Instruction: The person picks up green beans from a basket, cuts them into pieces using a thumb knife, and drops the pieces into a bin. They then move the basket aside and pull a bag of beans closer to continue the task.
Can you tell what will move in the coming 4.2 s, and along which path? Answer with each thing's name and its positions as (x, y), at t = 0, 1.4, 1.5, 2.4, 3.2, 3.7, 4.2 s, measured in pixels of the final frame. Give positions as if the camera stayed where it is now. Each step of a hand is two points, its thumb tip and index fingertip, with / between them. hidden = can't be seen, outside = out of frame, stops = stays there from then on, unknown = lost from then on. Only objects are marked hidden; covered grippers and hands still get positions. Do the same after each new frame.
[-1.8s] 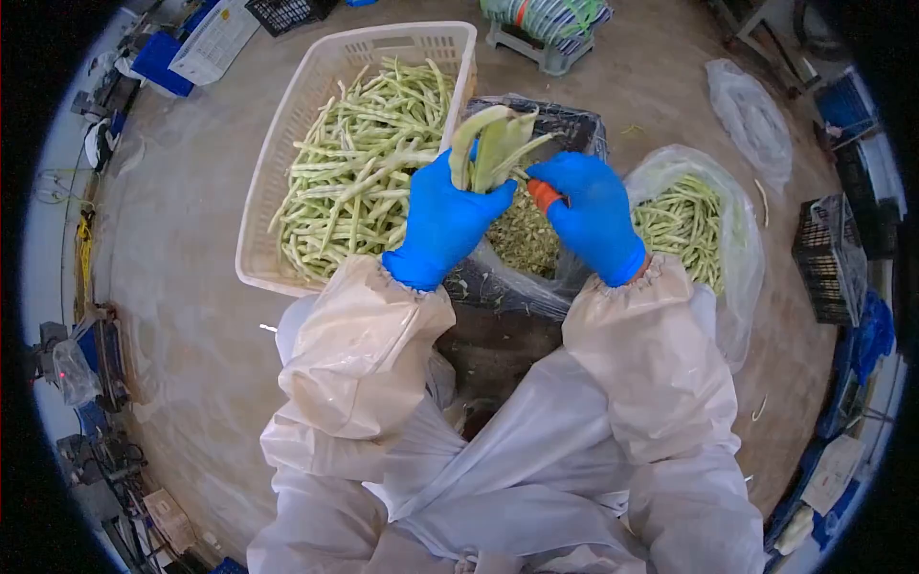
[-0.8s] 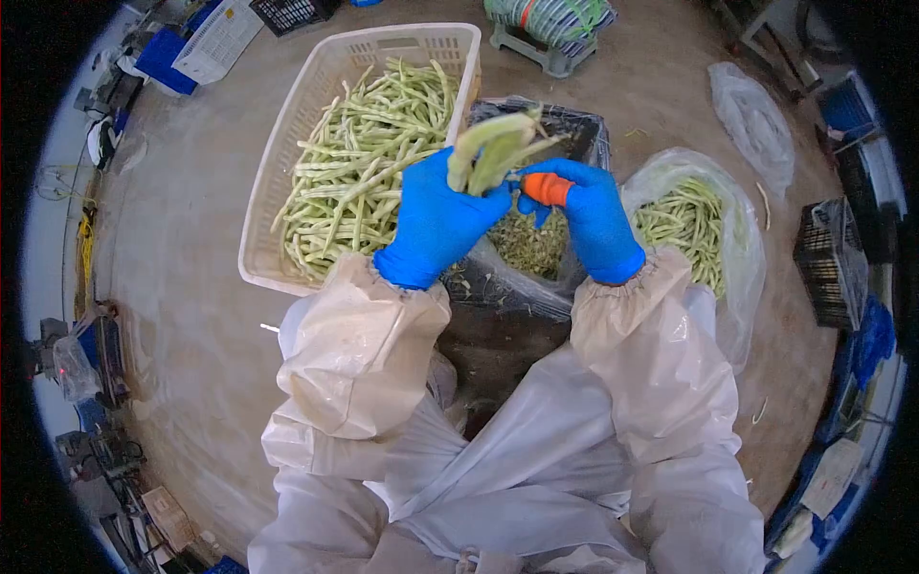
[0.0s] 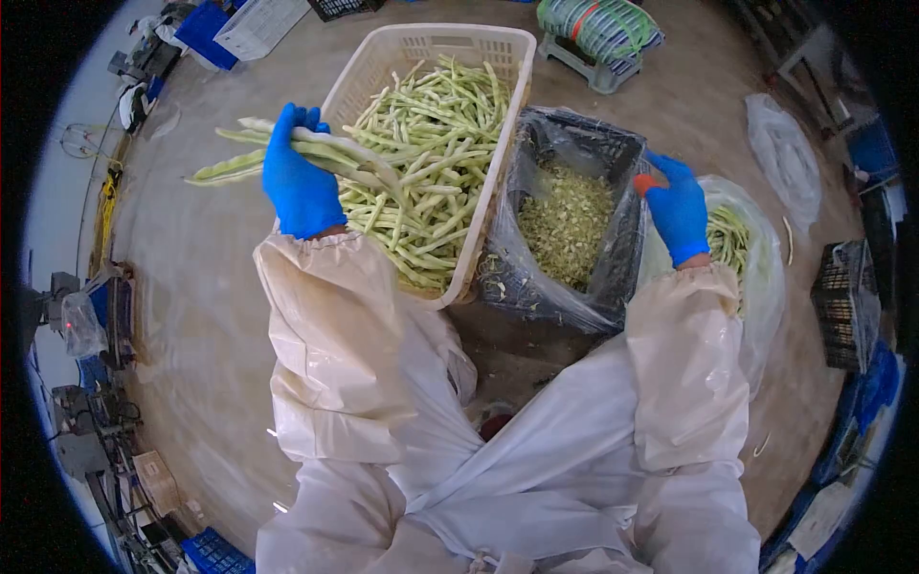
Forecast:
bunch of green beans: (304, 149) (411, 146) (452, 142) (533, 166) (463, 164) (485, 177) (526, 191)
orange thumb knife: (646, 185) (648, 176) (646, 176) (594, 200) (581, 209) (590, 215) (630, 184)
left hand: (289, 114)/(298, 114) (426, 108)/(423, 116) (491, 128)/(483, 128) (570, 204)/(558, 185) (473, 123)/(481, 126) (502, 147)/(512, 150) (558, 186)/(564, 188)
right hand: (648, 178)/(653, 159) (645, 167)/(619, 162) (642, 167)/(617, 162) (589, 194)/(577, 186) (578, 201)/(563, 198) (584, 204)/(578, 200) (626, 174)/(614, 169)

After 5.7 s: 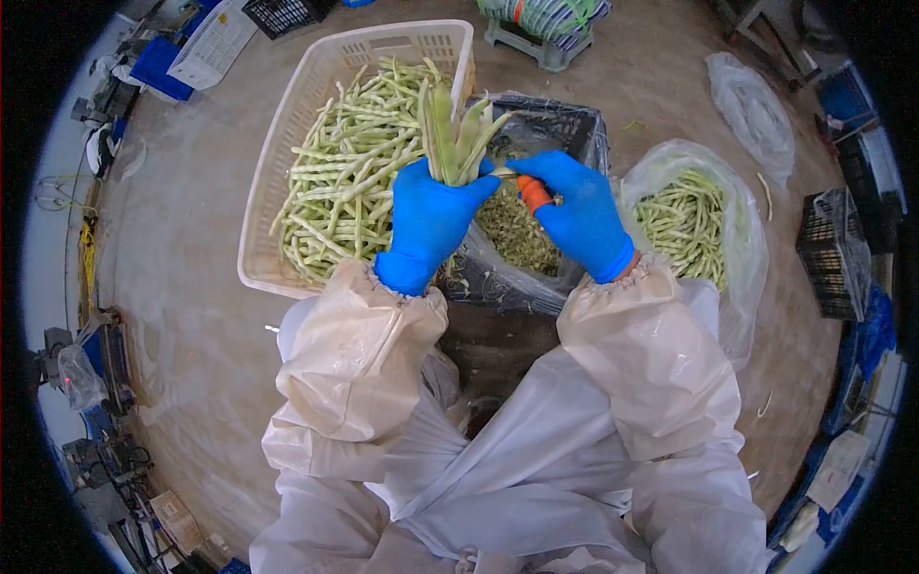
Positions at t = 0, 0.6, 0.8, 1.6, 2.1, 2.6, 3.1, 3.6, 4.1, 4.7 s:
bunch of green beans: (454, 151) (457, 191) (459, 190) (464, 198) (496, 171) (462, 176) (375, 166) (382, 166) (488, 147) (483, 157)
orange thumb knife: (531, 191) (542, 178) (547, 174) (547, 168) (554, 190) (552, 172) (525, 193) (517, 201) (551, 176) (545, 182)
left hand: (495, 183)/(484, 168) (486, 166)/(497, 159) (492, 174)/(498, 161) (503, 177)/(506, 181) (509, 213)/(486, 189) (498, 171)/(496, 165) (332, 123)/(353, 112) (358, 126)/(382, 120) (505, 178)/(489, 153) (500, 185)/(488, 165)
right hand: (527, 186)/(518, 167) (532, 173)/(518, 166) (540, 171)/(530, 158) (540, 162)/(536, 135) (548, 186)/(545, 176) (547, 167)/(532, 163) (516, 193)/(511, 172) (507, 193)/(505, 169) (544, 171)/(537, 155) (543, 178)/(531, 156)

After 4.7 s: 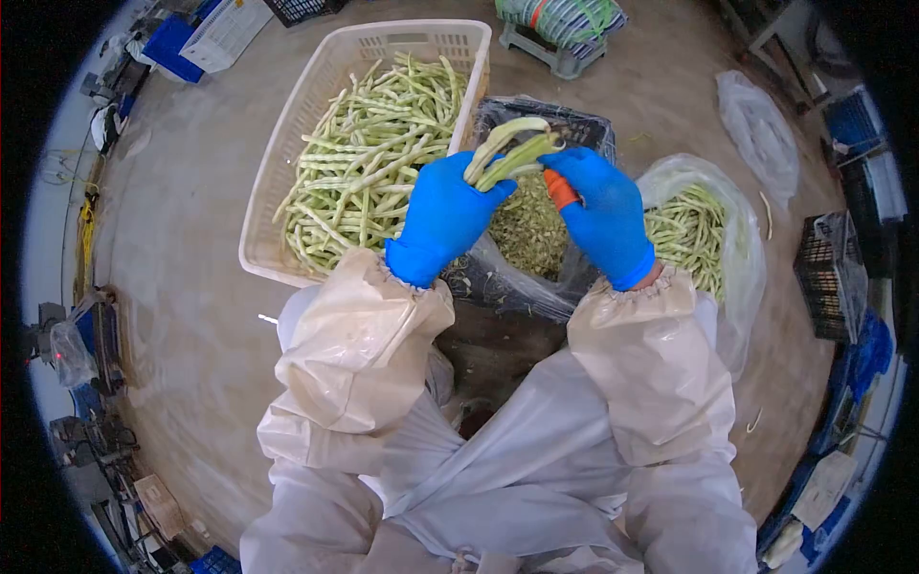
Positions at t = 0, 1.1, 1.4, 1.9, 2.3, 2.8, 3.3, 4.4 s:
bunch of green beans: (500, 158) (215, 178) (318, 144) (516, 181) (487, 174) (349, 141) (416, 159) (276, 143)
orange thumb knife: (559, 187) (652, 153) (586, 162) (558, 202) (580, 172) (585, 174) (549, 185) (598, 166)
left hand: (514, 186)/(503, 166) (211, 147)/(214, 148) (353, 118)/(355, 103) (502, 194)/(489, 181) (529, 185)/(529, 167) (306, 101)/(322, 73) (403, 120)/(427, 108) (263, 114)/(270, 105)
right hand: (557, 182)/(547, 160) (645, 150)/(644, 140) (581, 156)/(585, 126) (555, 195)/(555, 183) (571, 168)/(555, 162) (589, 164)/(584, 139) (546, 184)/(532, 168) (597, 165)/(595, 153)

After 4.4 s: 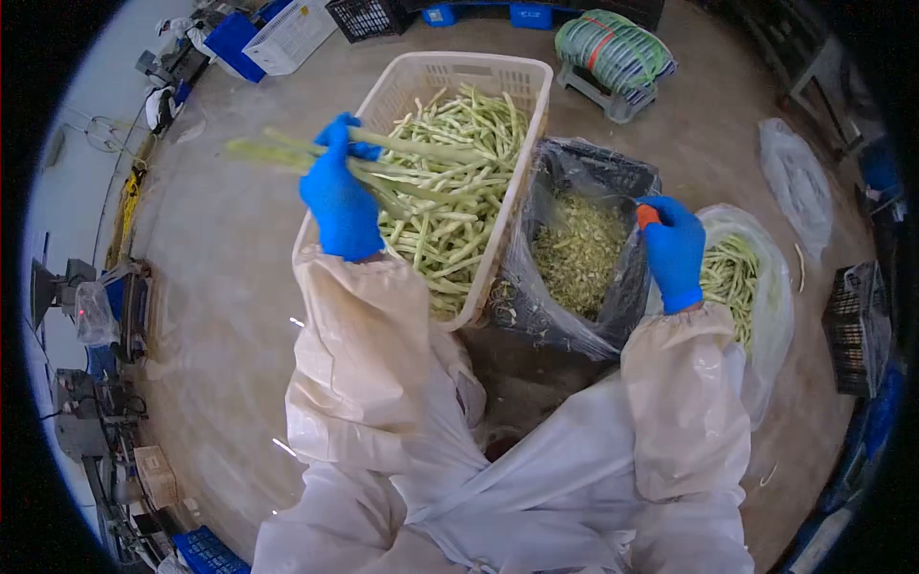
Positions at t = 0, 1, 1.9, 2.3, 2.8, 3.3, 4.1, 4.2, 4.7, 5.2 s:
bunch of green beans: (356, 158) (571, 210) (458, 192) (490, 201) (516, 224) (440, 191) (479, 191) (507, 201) (566, 206) (504, 186)
orange thumb knife: (646, 215) (614, 233) (662, 210) (575, 253) (609, 239) (623, 229) (590, 246) (580, 254) (600, 242) (616, 228)
left hand: (347, 128)/(352, 121) (584, 243)/(570, 248) (447, 148)/(465, 145) (502, 164)/(517, 164) (538, 193)/(547, 198) (412, 141)/(434, 139) (502, 160)/(521, 158) (542, 175)/(557, 169) (565, 237)/(558, 221) (542, 177)/(544, 163)
right hand: (646, 214)/(645, 202) (614, 233)/(608, 204) (658, 205)/(657, 197) (568, 250)/(559, 238) (604, 233)/(598, 221) (619, 224)/(615, 212) (578, 242)/(560, 245) (570, 251)/(550, 254) (600, 236)/(592, 214) (609, 223)/(602, 217)

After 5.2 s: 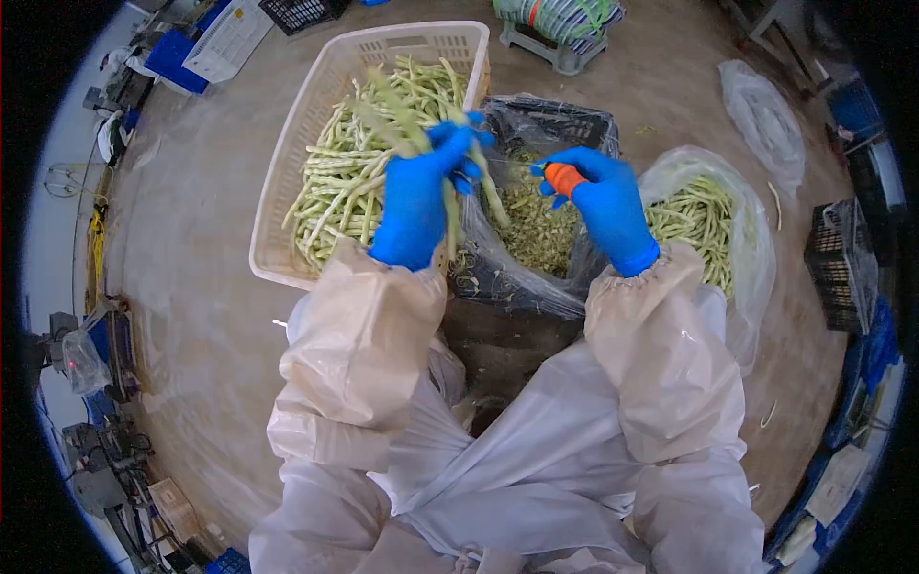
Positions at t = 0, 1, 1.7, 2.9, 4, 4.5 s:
bunch of green beans: (431, 151) (506, 161) (336, 139) (536, 177) (432, 153) (407, 149)
orange thumb knife: (563, 178) (550, 198) (565, 182) (576, 174) (550, 194) (544, 183)
left hand: (468, 133)/(473, 119) (522, 182)/(518, 159) (368, 99)/(373, 93) (521, 196)/(516, 172) (439, 126)/(451, 121) (406, 116)/(418, 110)
right hand: (553, 173)/(546, 168) (550, 194)/(546, 187) (559, 182)/(557, 175) (578, 178)/(570, 157) (541, 190)/(531, 187) (534, 179)/(527, 160)

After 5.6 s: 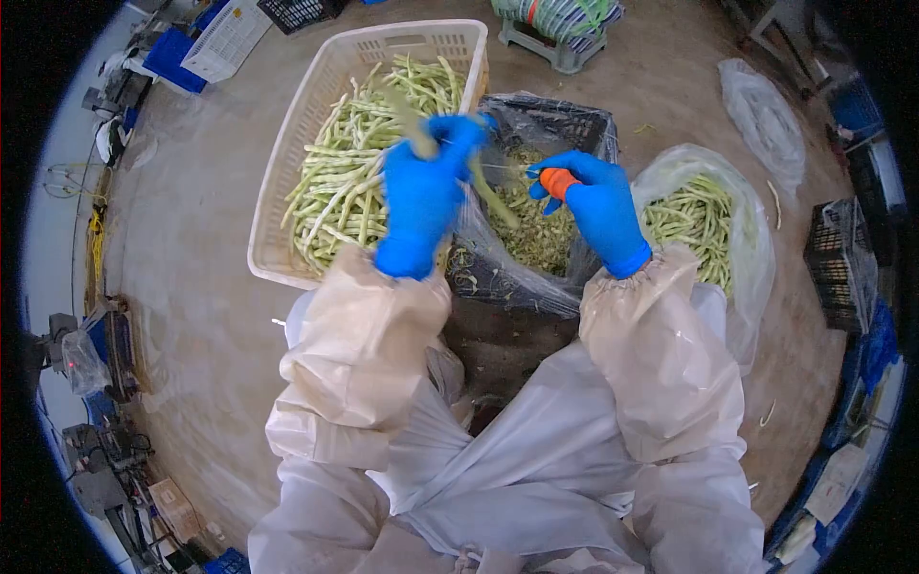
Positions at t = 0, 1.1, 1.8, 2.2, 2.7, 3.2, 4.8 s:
bunch of green beans: (438, 151) (512, 157) (521, 168) (387, 153) (423, 164) (509, 178) (248, 126)
orange thumb knife: (557, 182) (564, 174) (559, 175) (586, 185) (523, 212) (550, 186) (545, 202)
left hand: (470, 127)/(476, 126) (497, 170)/(492, 150) (521, 172)/(519, 167) (317, 104)/(339, 88) (346, 108)/(368, 94) (513, 190)/(518, 165) (209, 133)/(222, 118)
right hand: (548, 176)/(539, 169) (562, 171)/(552, 140) (548, 173)/(538, 165) (577, 166)/(578, 143) (515, 210)/(504, 200) (540, 183)/(529, 178) (551, 204)/(559, 204)

